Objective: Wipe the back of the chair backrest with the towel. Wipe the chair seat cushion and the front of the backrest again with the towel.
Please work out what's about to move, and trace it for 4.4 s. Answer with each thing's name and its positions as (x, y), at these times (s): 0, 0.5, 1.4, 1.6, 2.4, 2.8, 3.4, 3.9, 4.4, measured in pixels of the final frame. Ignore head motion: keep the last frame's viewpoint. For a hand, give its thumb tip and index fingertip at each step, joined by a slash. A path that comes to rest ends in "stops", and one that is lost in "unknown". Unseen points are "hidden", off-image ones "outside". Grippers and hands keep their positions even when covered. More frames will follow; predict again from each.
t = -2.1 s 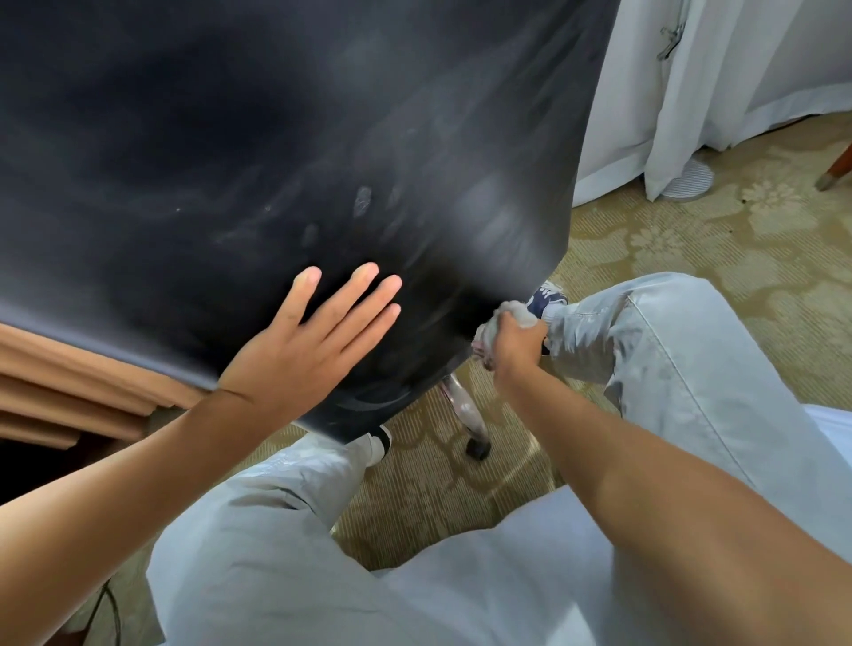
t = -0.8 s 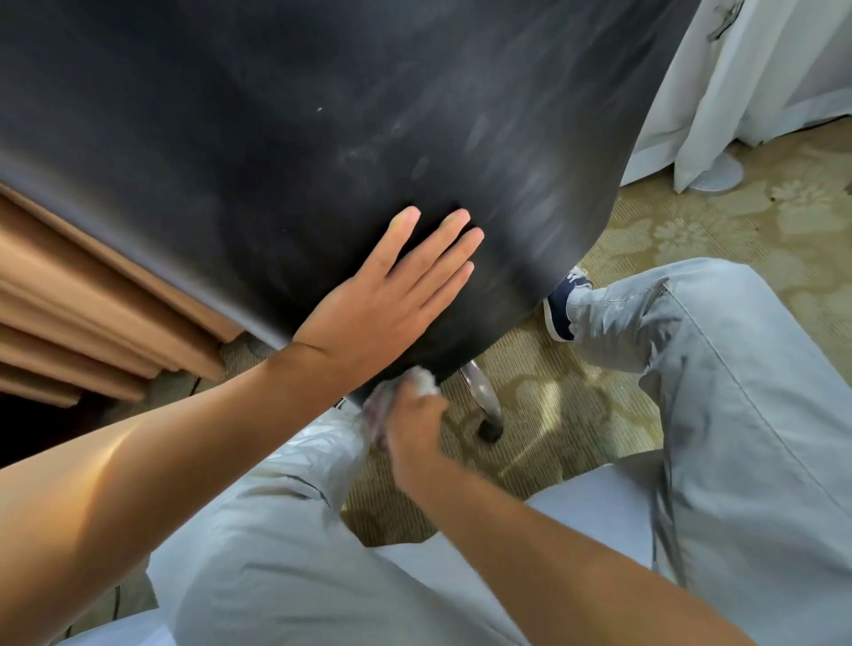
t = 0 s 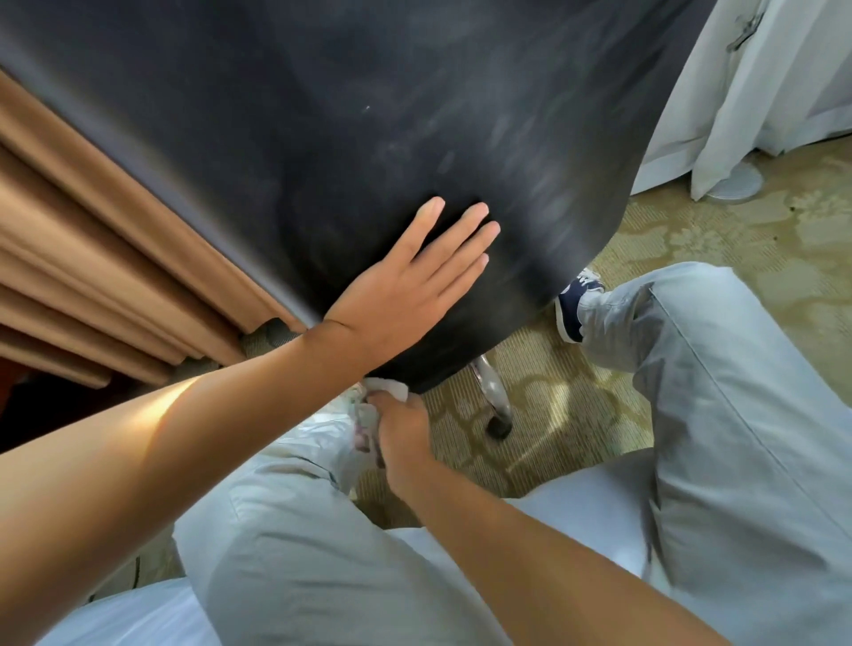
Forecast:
black leather swivel chair: (406, 147) (406, 147) (425, 98) (415, 133) (387, 185) (360, 195) (346, 203) (349, 246) (327, 220)
small pale towel: (374, 410) (402, 394) (385, 309) (447, 224) (595, 39) (648, 8) (751, 3) (607, 198) (552, 260)
left hand: (441, 289)/(491, 246) (371, 359)/(378, 325) (314, 372)/(308, 359) (315, 337)/(302, 325) (336, 244)/(294, 205) (557, 160)/(399, 28) (591, 165)/(423, 73) (476, 214)/(273, 134) (250, 290)/(161, 197)
right hand: (368, 403)/(372, 405) (394, 374)/(406, 366) (403, 330)/(375, 292) (466, 224)/(466, 184) (624, 81)/outside (620, 62)/outside (696, 90)/outside (593, 254)/(605, 162) (545, 269)/(561, 253)

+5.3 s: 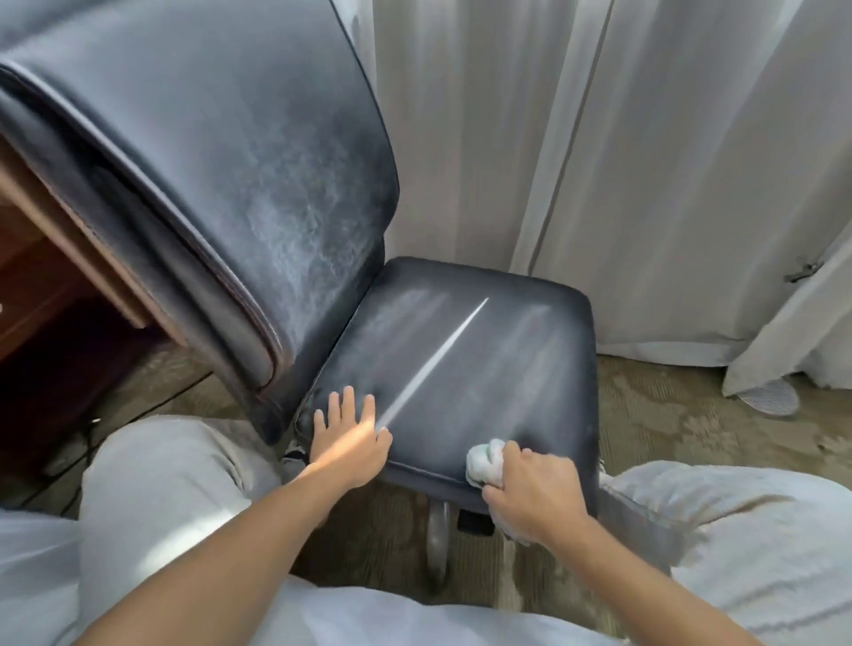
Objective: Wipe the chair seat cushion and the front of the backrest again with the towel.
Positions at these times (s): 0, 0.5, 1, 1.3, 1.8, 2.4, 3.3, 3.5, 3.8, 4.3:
black leather swivel chair: (346, 293) (326, 331) (327, 291) (346, 279) (381, 281) (420, 278) (431, 272) stops
small pale towel: (491, 470) (476, 487) (506, 386) (510, 419) (493, 463) (539, 467) (382, 309) (551, 312) (365, 318) (526, 313)
left hand: (376, 423)/(365, 392) (344, 449)/(311, 413) (312, 396)/(292, 373) (312, 386)/(291, 363) (316, 393)/(294, 369) (357, 398)/(337, 367) (364, 378)/(359, 361) (369, 377)/(363, 364) (344, 362)/(351, 357) (333, 372)/(329, 352)
right hand: (489, 479)/(509, 468) (474, 484)/(484, 474) (492, 372)/(501, 385) (504, 403)/(516, 427) (490, 442)/(497, 467) (534, 445)/(539, 473) (388, 316)/(381, 302) (551, 309)/(560, 300) (375, 329)/(374, 326) (529, 320)/(535, 310)

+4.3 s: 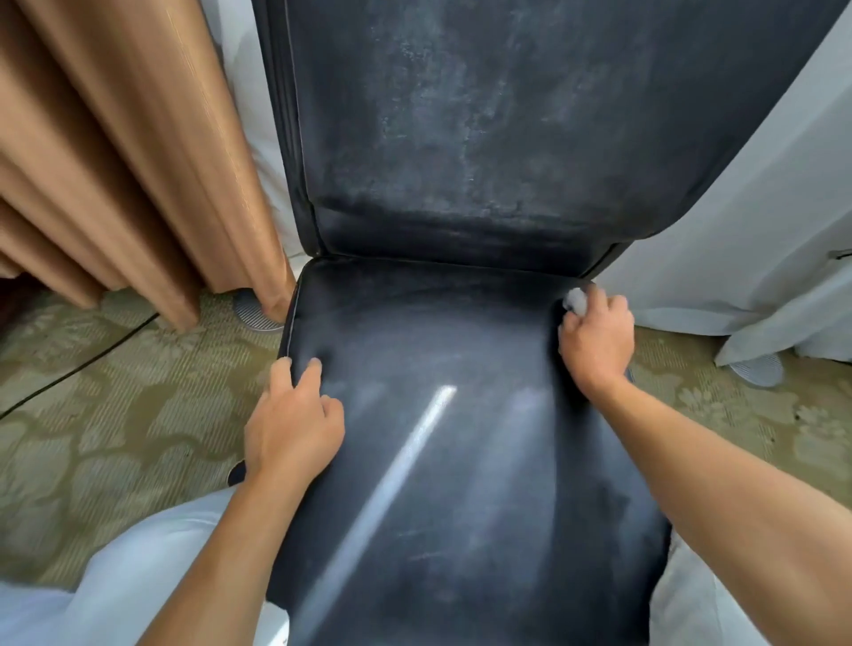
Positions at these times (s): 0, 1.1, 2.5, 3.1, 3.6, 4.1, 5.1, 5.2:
small pale towel: (576, 304) (428, 397) (433, 124) outside outside (323, 16) (367, 160) (344, 169)
left hand: (318, 394)/(307, 358) (374, 467)/(357, 430) (315, 176)/(336, 62) (332, 188)/(339, 73) (338, 183)/(346, 62) (277, 187)/(289, 108) (259, 206)/(287, 117) (254, 206)/(287, 119)
right hand: (581, 315)/(587, 300) (441, 401)/(415, 382) (446, 137)/(441, 101) outside outside (312, 29)/(332, 39) (350, 151)/(360, 165) (318, 169)/(336, 171)

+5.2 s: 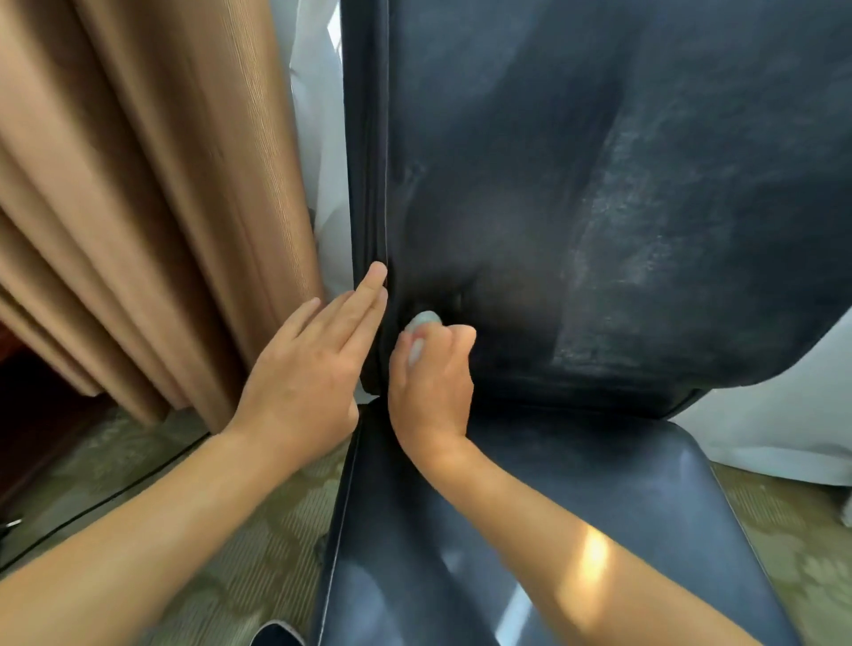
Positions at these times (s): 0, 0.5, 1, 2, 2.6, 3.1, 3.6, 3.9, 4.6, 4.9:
small pale towel: (422, 332) (572, 311) (747, 113) hidden (587, 316) (684, 204) (663, 371) (467, 365) (547, 338) (348, 383)
left hand: (334, 372)/(374, 292) (370, 357)/(385, 284) (484, 331)/(526, 266) (477, 351)/(503, 280) (518, 359)/(534, 287) (557, 400)/(582, 329) (522, 510)/(507, 466) (517, 507)/(510, 450) (477, 528)/(466, 483) (444, 539)/(429, 490)
right hand: (397, 332)/(413, 332) (587, 295)/(600, 309) (780, 85)/(817, 62) (555, 365)/(554, 345) (587, 325)/(592, 314) (701, 211)/(701, 200) (679, 366)/(695, 361) (472, 346)/(481, 356) (559, 324)/(566, 333) (346, 377)/(366, 376)

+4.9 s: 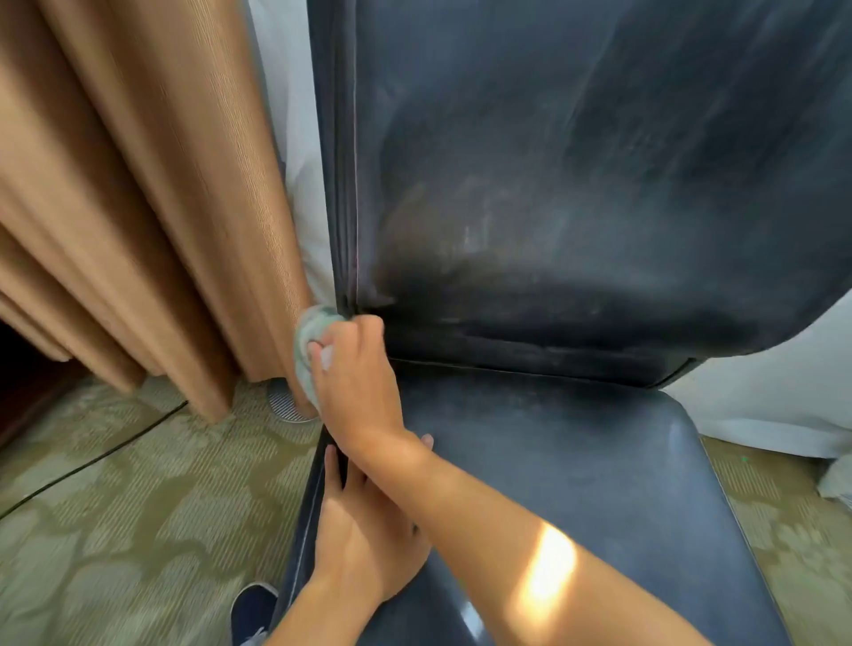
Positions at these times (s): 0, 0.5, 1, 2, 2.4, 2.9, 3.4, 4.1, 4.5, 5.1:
small pale towel: (317, 348) (391, 229) (376, 353) (558, 387) (572, 363) (613, 369) (377, 344) (560, 134) (459, 303) (602, 320)
left hand: (420, 509)/(407, 460) (435, 479)/(426, 419) (434, 506)/(426, 453) (425, 490)/(416, 436) (430, 489)/(422, 435) (452, 480)/(434, 424) (449, 485)/(437, 411) (453, 494)/(436, 439) (451, 494)/(433, 445) (454, 472)/(440, 412)
right hand: (316, 342)/(337, 341) (411, 200)/(405, 183) (372, 355)/(373, 353) (569, 385)/(564, 386) (602, 374)/(603, 361) (627, 363)/(641, 359) (416, 335)/(417, 335) (616, 94)/(630, 71) (463, 290)/(483, 280) (615, 319)/(639, 313)

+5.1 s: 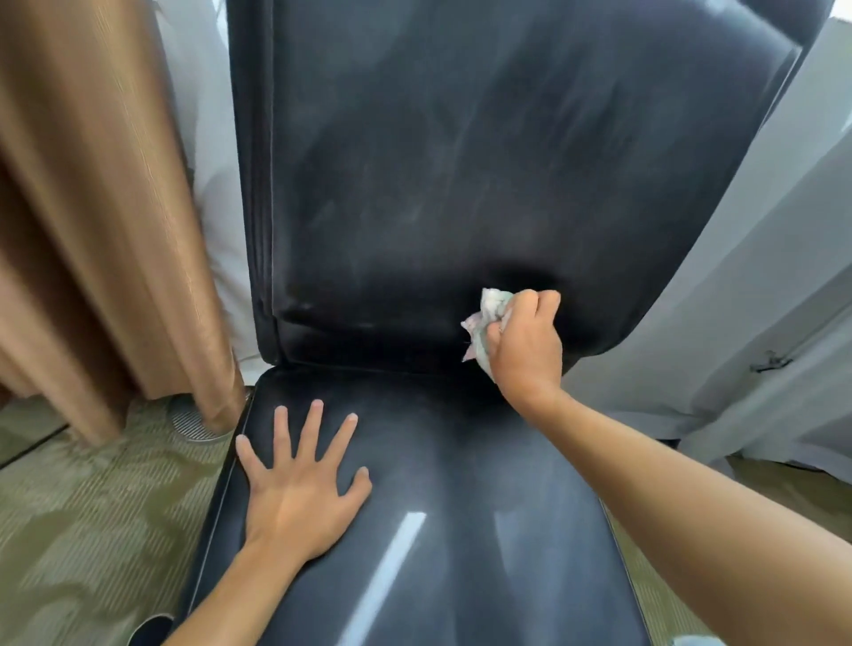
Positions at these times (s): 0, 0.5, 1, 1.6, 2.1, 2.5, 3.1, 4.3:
small pale towel: (489, 328) (408, 389) (460, 469) outside outside outside outside (714, 23)
left hand: (362, 470)/(350, 416) (353, 470)/(334, 420) (347, 517)/(322, 469) outside/(388, 633) outside outside/(676, 545) (638, 111)/outside (629, 114)/(674, 9)
right hand: (498, 327)/(516, 322) (403, 404)/(421, 393) (461, 488)/(471, 465) outside outside outside outside (710, 54)/(714, 10)

